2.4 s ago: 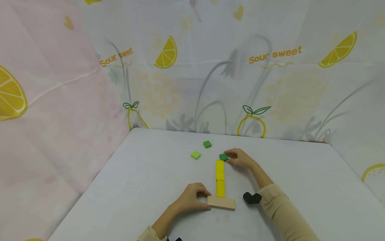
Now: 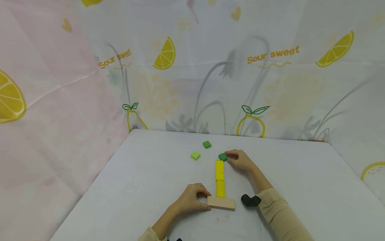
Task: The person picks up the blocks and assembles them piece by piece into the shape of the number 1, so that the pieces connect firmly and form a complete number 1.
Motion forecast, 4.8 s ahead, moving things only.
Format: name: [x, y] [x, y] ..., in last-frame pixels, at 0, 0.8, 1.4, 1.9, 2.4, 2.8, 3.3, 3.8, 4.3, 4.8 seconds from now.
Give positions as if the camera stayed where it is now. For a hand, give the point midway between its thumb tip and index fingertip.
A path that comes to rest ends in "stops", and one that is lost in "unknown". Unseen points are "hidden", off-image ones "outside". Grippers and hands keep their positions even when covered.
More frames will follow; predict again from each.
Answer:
lime green square block: [196, 155] [196, 155] [196, 155] [196, 155] [196, 155] [196, 155] [196, 155] [196, 155] [196, 155] [204, 155]

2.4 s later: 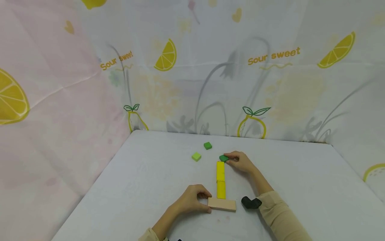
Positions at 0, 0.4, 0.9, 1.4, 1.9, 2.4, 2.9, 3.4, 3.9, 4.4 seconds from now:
lime green square block: [197, 157] [197, 157] [197, 157] [197, 157] [197, 156] [205, 156] [212, 157] [213, 158] stops
left hand: [209, 205] [200, 187] [190, 166] [192, 159] [192, 159] [201, 159] [207, 160] [209, 160] stops

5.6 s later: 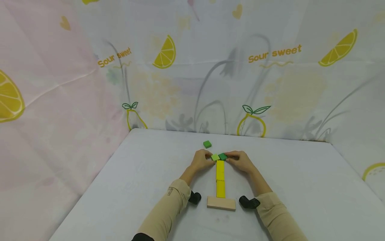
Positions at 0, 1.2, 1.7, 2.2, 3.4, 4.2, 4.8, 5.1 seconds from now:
left hand: [210, 160] [211, 160] [211, 160] [212, 160] [207, 158] [204, 145] [203, 146] [201, 148]

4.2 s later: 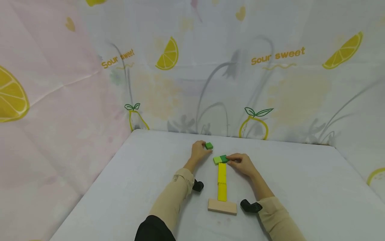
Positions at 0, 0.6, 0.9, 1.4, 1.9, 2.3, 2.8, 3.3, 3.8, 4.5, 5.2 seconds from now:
green square block: [209, 146] [209, 147] [208, 149] [206, 154] [209, 159] [212, 161] stops
left hand: [205, 147] [205, 147] [203, 150] [201, 156] [204, 160] [207, 163] stops

